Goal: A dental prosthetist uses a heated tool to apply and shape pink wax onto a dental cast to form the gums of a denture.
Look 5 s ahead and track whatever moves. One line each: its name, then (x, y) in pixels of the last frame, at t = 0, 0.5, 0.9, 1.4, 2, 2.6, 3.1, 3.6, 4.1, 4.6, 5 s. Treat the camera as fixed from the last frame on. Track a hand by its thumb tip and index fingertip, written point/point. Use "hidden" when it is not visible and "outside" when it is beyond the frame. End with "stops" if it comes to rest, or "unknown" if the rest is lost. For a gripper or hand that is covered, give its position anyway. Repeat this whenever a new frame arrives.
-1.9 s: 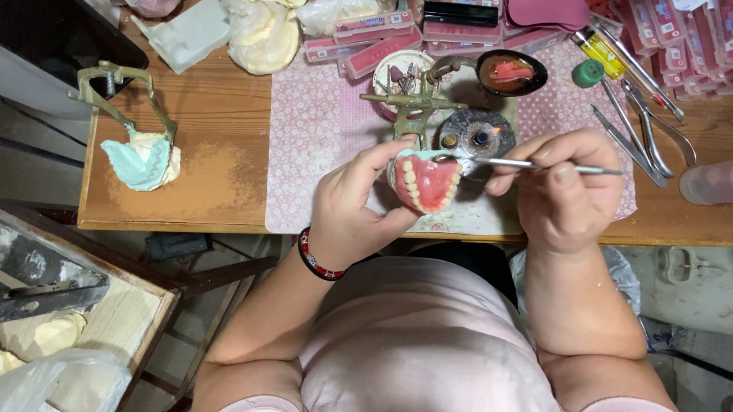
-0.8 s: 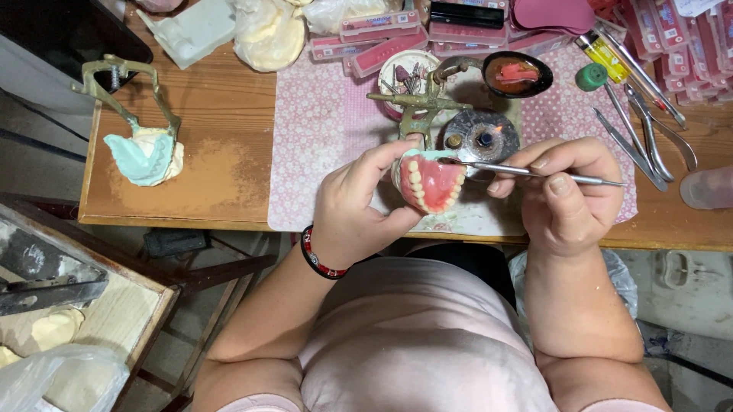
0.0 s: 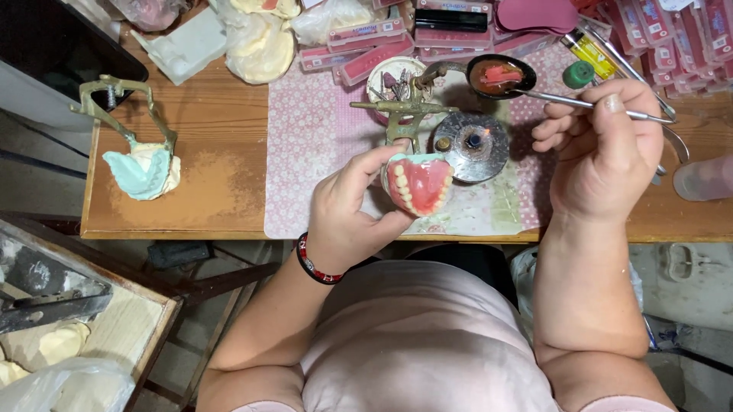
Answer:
pink wax denture on cast with brass articulator: (417, 177) (418, 177) (419, 177) (419, 177) (417, 177) (418, 178) (417, 177) (415, 177) (416, 181) (417, 197) (417, 198)
metal wax spatula: (592, 105) (534, 159) (520, 170) (517, 178) (516, 182) (536, 172) (566, 164) (592, 110) (566, 133) (511, 166) (508, 170)
left hand: (414, 204)/(394, 149) (406, 204)/(396, 149) (405, 203)/(396, 149) (403, 204)/(397, 149) (404, 204)/(395, 149) (408, 203)/(396, 149) (409, 200)/(394, 148) (410, 206)/(396, 146) (415, 215)/(401, 153) (422, 237)/(403, 166) (417, 235)/(403, 168)
right hand: (605, 98)/(591, 98) (561, 155)/(549, 151) (540, 171)/(531, 160) (536, 180)/(526, 172) (535, 185)/(525, 178) (553, 173)/(545, 166) (579, 161)/(569, 154) (602, 101)/(591, 99) (589, 127)/(572, 127) (537, 157)/(522, 158) (529, 164)/(516, 159)

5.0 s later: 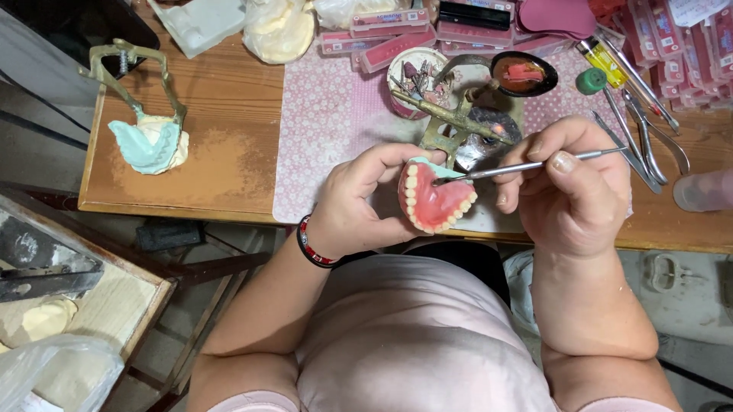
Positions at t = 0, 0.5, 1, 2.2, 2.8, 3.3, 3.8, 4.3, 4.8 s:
pink wax denture on cast with brass articulator: (436, 188) (436, 188) (435, 186) (427, 172) (429, 170) (428, 170) (426, 168) (423, 163) (422, 161)
metal wax spatula: (531, 165) (536, 162) (584, 146) (540, 172) (523, 197) (526, 207) (530, 222) (613, 110) (607, 113)
left hand: (433, 225)/(424, 157) (434, 225)/(424, 159) (433, 222)/(423, 155) (437, 200)/(404, 152) (428, 199)/(404, 152) (433, 197)/(404, 149) (432, 194)/(404, 149) (420, 188)/(413, 136) (420, 187)/(413, 138)
right hand: (553, 160)/(540, 155) (562, 155)/(548, 152) (614, 140)/(598, 138) (569, 169)/(550, 165) (539, 201)/(528, 191) (540, 213)/(532, 200) (540, 225)/(530, 214) (637, 106)/(619, 101) (627, 107)/(608, 109)

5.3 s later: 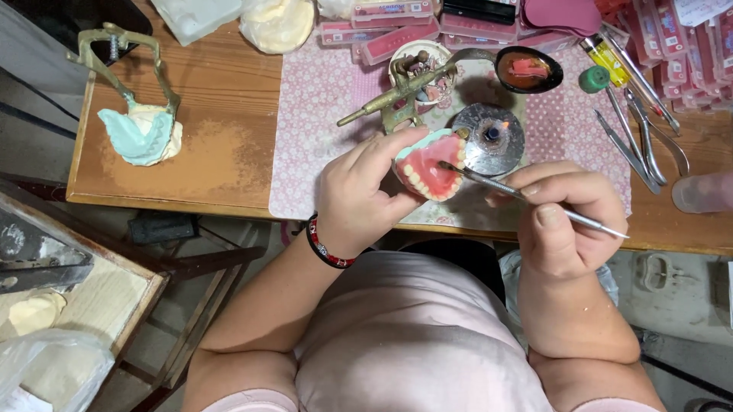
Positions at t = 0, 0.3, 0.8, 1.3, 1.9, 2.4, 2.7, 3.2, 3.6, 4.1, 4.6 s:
pink wax denture on cast with brass articulator: (428, 158) (429, 158) (427, 159) (427, 159) (428, 158) (416, 159) (417, 159) (410, 160) stops
metal wax spatula: (533, 200) (529, 213) (501, 230) (522, 223) (511, 239) (610, 113) (610, 113) (516, 205) (489, 223) (483, 229) (494, 237)
left hand: (411, 179)/(420, 133) (410, 179)/(421, 134) (422, 177)/(421, 134) (413, 181)/(420, 135) (424, 180)/(421, 134) (426, 183)/(402, 139) (424, 179)/(423, 123) (434, 182)/(414, 124) (434, 182)/(410, 125) (421, 184)/(408, 124) (421, 180)/(409, 125)
right hand: (543, 207)/(534, 195) (536, 220)/(528, 211) (511, 247)/(492, 224) (531, 239)/(517, 217) (520, 258)/(505, 234) (627, 103)/(605, 102) (625, 106)/(606, 104) (541, 214)/(524, 203) (506, 236)/(487, 220) (500, 252)/(477, 224) (506, 257)/(486, 233)

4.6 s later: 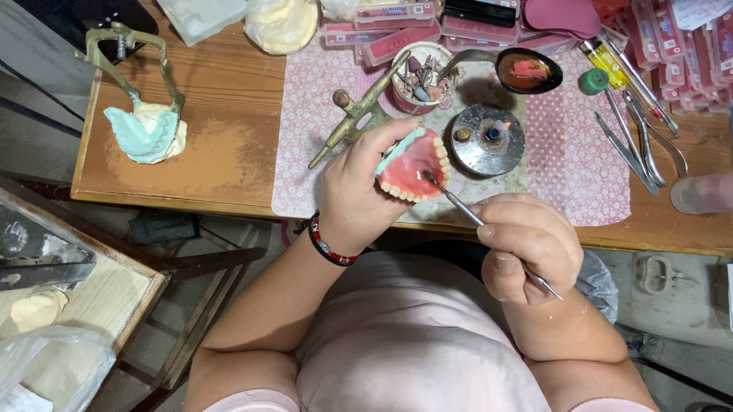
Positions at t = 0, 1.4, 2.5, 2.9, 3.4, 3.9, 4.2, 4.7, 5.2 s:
pink wax denture on cast with brass articulator: (409, 160) (412, 160) (410, 155) (405, 159) (405, 160) (406, 157) (412, 154) (421, 155) (423, 156)
metal wax spatula: (494, 236) (495, 238) (570, 147) (572, 147) (574, 149) (574, 149) (576, 148) (568, 174) (512, 201)
left hand: (422, 181)/(410, 126) (422, 173)/(413, 125) (410, 178)/(414, 121) (420, 173)/(413, 125) (423, 178)/(399, 129) (416, 177)/(398, 133) (412, 176)/(407, 127) (392, 178)/(419, 131) (386, 183)/(422, 126)
right hand: (506, 255)/(487, 232) (507, 263)/(493, 238) (581, 139)/(570, 142) (590, 141)/(578, 141) (592, 142)/(582, 143) (593, 143)/(583, 142) (596, 141)/(584, 144) (585, 171)/(566, 170) (522, 208)/(496, 199)

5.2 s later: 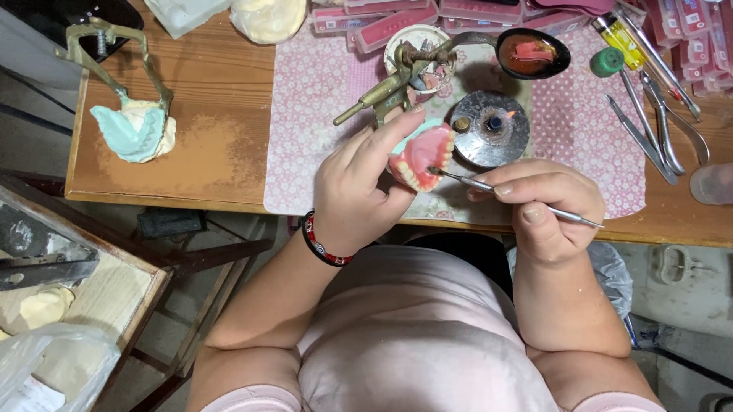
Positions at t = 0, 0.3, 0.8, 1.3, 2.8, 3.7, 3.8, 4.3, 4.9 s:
pink wax denture on cast with brass articulator: (419, 150) (419, 150) (419, 150) (418, 150) (416, 148) (412, 150) (411, 151) (401, 174) (400, 163)
metal wax spatula: (515, 198) (517, 193) (512, 201) (499, 214) (510, 215) (584, 132) stops
left hand: (382, 179)/(417, 119) (383, 174)/(417, 122) (384, 178)/(416, 123) (391, 176)/(415, 121) (391, 177)/(413, 121) (411, 171)/(389, 130) (414, 172)/(389, 133) (432, 179)/(384, 160) (423, 187)/(402, 113)
right hand: (526, 206)/(498, 195) (525, 201)/(505, 192) (521, 213)/(497, 198) (515, 234)/(483, 207) (524, 231)/(500, 210) (622, 135)/(586, 128) (627, 125)/(589, 124) (633, 123)/(595, 130) (632, 124)/(596, 130)

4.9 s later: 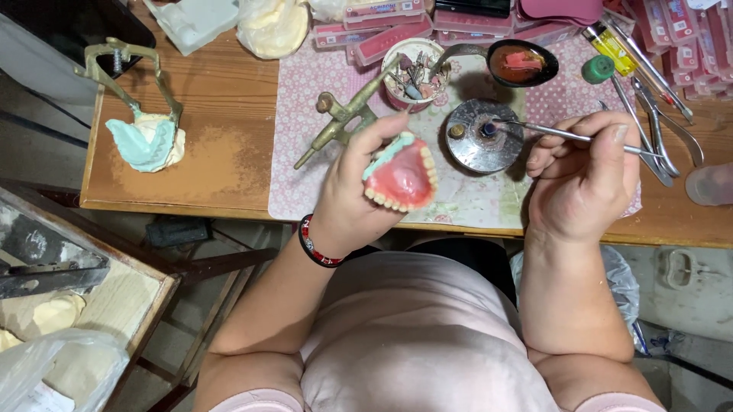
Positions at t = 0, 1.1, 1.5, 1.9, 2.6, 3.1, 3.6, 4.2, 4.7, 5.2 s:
pink wax denture on cast with brass articulator: (396, 168) (411, 164) (410, 164) (410, 164) (409, 162) stops
metal wax spatula: (577, 137) (504, 202) (497, 209) (499, 209) (499, 214) (498, 217) (501, 211) (494, 209) (486, 212) (553, 195)
left hand: (419, 191)/(397, 121) (410, 172)/(403, 125) (416, 178)/(402, 127) (418, 179)/(401, 125) (412, 172)/(400, 124) (417, 173)/(397, 123) (416, 171)/(400, 120) (405, 160)/(401, 118) (424, 171)/(400, 119) (413, 163)/(400, 116)
right hand: (617, 127)/(585, 134) (525, 222)/(499, 203) (515, 232)/(490, 209) (516, 230)/(492, 212) (514, 233)/(491, 216) (513, 239)/(492, 218) (515, 229)/(496, 215) (507, 227)/(490, 210) (499, 233)/(481, 211) (565, 216)/(547, 188)

